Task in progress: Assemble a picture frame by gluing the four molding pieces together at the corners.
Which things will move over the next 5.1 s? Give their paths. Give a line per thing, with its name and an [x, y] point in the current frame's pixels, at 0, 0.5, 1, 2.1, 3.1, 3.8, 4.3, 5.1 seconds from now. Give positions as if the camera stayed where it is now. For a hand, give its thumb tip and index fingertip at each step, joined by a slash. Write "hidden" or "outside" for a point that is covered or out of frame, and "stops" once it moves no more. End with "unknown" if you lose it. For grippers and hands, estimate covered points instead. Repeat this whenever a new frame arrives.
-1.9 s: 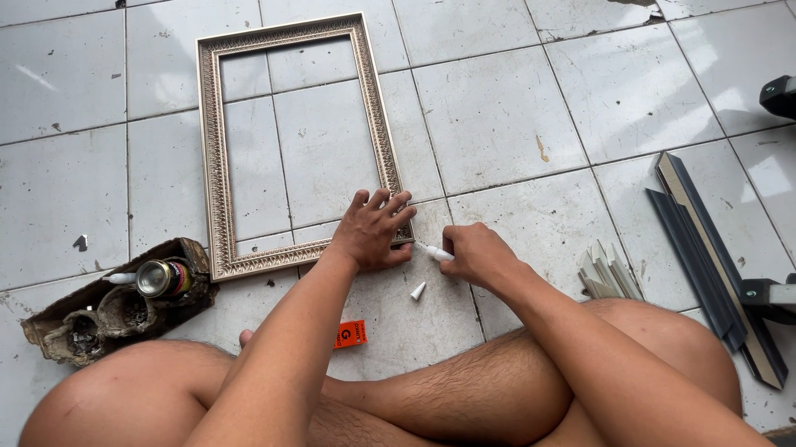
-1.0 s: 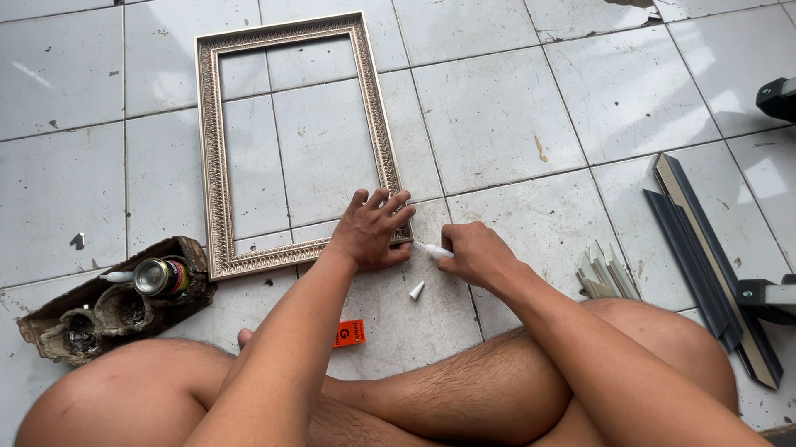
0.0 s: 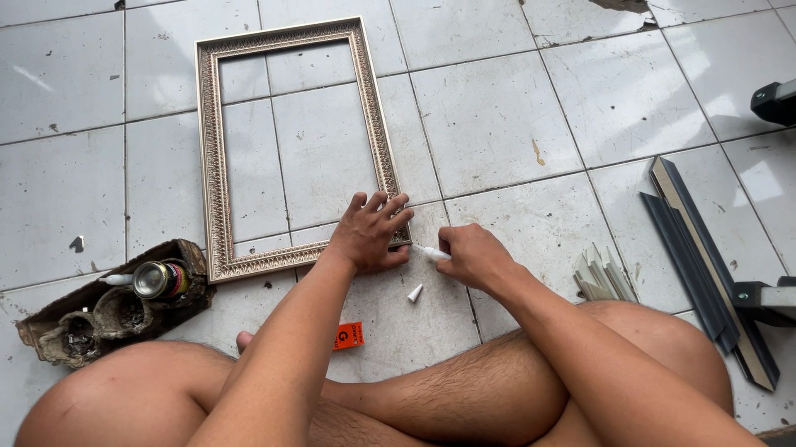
small white glue bottle: [437, 255] [487, 198] [479, 209] stops
left hand: [401, 251]/[407, 216] [399, 250]/[406, 217] [401, 250]/[407, 216] [397, 251]/[407, 215] [397, 252]/[405, 216] [397, 253]/[406, 223] [397, 253]/[411, 246] [392, 240]/[368, 264]
right hand: [444, 262]/[448, 254] [480, 208]/[490, 196] [499, 228]/[515, 206] [427, 267]/[413, 248] [425, 234]/[427, 261] [429, 242]/[438, 256] [429, 244]/[438, 258] [427, 263]/[440, 280]

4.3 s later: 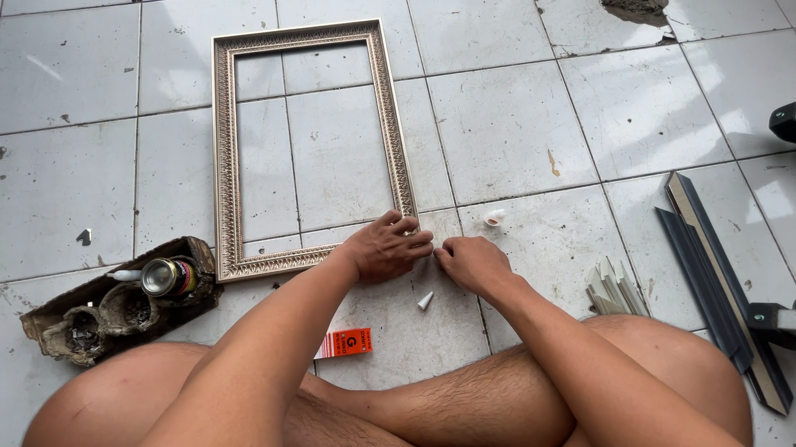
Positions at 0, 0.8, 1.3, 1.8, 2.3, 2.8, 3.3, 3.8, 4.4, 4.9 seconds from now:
ornate gold picture frame: [317, 148] [305, 154] [305, 154] [305, 154] [344, 137] [366, 128] [359, 131] [369, 136] [425, 53] [556, 61]
left hand: [407, 258]/[422, 252] [407, 246]/[381, 269] [359, 261]/[359, 264] [332, 254]/[349, 238] [335, 244]/[363, 231] [318, 227]/[282, 203] [352, 221]/[333, 215] [354, 229]/[324, 222] [340, 205]/[317, 194] [358, 229]/[306, 126]
right hand: [441, 250]/[449, 265] [439, 270]/[451, 287] [448, 268]/[459, 292] [441, 256]/[445, 253] [447, 220]/[437, 239] [441, 210]/[433, 227] [428, 213]/[422, 225] [420, 220]/[417, 216] [424, 220]/[431, 195] [402, 248]/[434, 228]

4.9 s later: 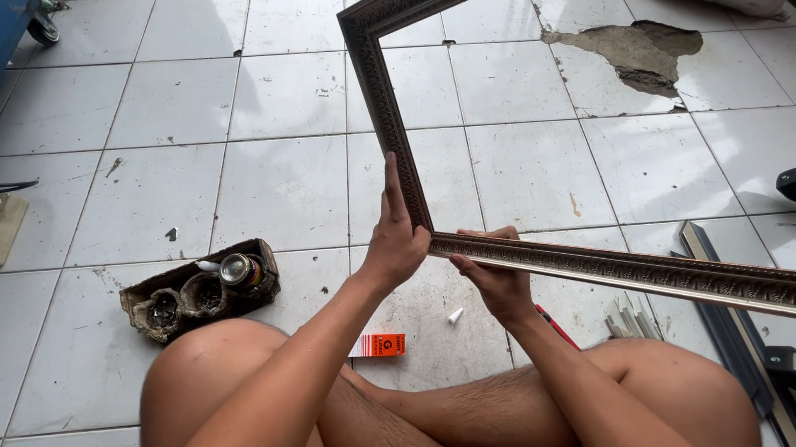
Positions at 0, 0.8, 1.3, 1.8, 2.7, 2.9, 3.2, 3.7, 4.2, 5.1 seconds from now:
ornate gold picture frame: [585, 118] [587, 146] [591, 167] [588, 186] [570, 202] stops
small white glue bottle: [521, 247] [521, 247] [521, 247] [521, 247] [477, 243] [469, 242] stops
left hand: [420, 235]/[393, 153] [443, 258]/[433, 217] [438, 252]/[426, 223] [426, 258]/[424, 226] [438, 264]/[433, 231] stops
right hand: [449, 259]/[477, 244] [437, 268]/[452, 243] [435, 274]/[437, 244] [533, 256]/[557, 229] [470, 253]/[462, 238] [462, 252]/[454, 238] [460, 250]/[452, 238] [458, 250]/[450, 240] [456, 250]/[450, 241] [457, 249]/[454, 247]

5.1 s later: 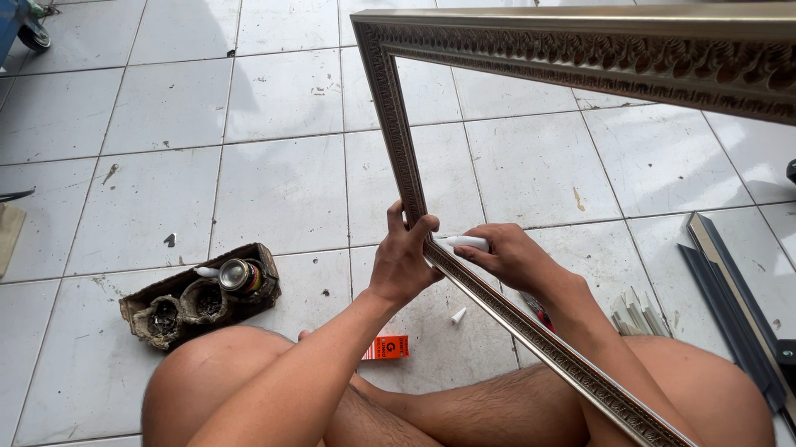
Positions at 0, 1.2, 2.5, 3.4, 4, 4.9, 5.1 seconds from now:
ornate gold picture frame: [572, 195] [569, 152] [517, 77] [503, 92] stops
small white glue bottle: [468, 243] [502, 226] hidden hidden hidden hidden hidden
left hand: [442, 264]/[436, 231] [435, 254]/[424, 222] [435, 202]/[420, 200] [435, 198]/[417, 195] stops
right hand: [460, 250]/[457, 247] [499, 232]/[499, 221] [511, 205]/[507, 198] [501, 200]/[495, 194] stops

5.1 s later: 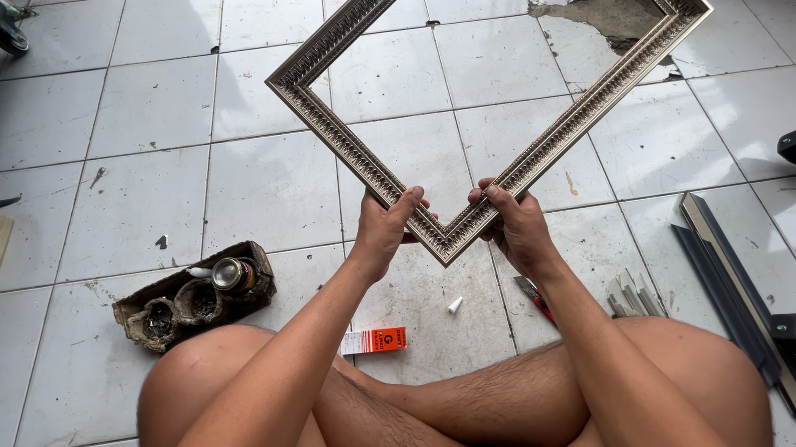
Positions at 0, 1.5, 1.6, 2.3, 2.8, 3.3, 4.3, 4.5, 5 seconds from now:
ornate gold picture frame: [483, 81] [485, 80] [485, 81] [486, 79] [484, 79] [509, 66] [482, 71] [474, 69] [464, 72]
left hand: [422, 187]/[403, 186] [423, 187]/[405, 187] [423, 187]/[405, 187] [424, 189]/[407, 189] [423, 190]/[408, 188] [432, 178]/[409, 175] [379, 164]/[373, 173] [379, 168]/[375, 176] [366, 169]/[377, 180]
right hand: [490, 187]/[483, 183] [492, 189]/[484, 185] [492, 189]/[484, 185] [493, 189]/[486, 184] [492, 189]/[486, 184] [505, 184]/[499, 177] [489, 195]/[490, 179] [486, 190]/[490, 175] [483, 186]/[485, 173]

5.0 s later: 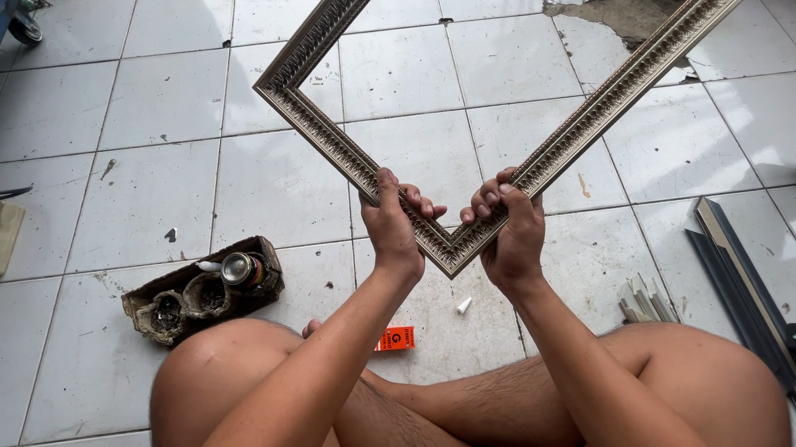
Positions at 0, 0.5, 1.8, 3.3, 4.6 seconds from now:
ornate gold picture frame: [485, 72] [339, 55] [237, 68] [167, 77] [150, 81]
small white glue bottle: [505, 240] [505, 240] [437, 225] [360, 266] [346, 266]
left hand: [382, 168]/[391, 180] [371, 159]/[376, 169] [366, 162]/[403, 154] [345, 155]/[395, 135] [334, 154]/[385, 130]
right hand: [500, 187]/[502, 174] [341, 178]/[364, 159] [419, 234]/[420, 222] [351, 282]/[385, 283] [335, 285]/[382, 280]

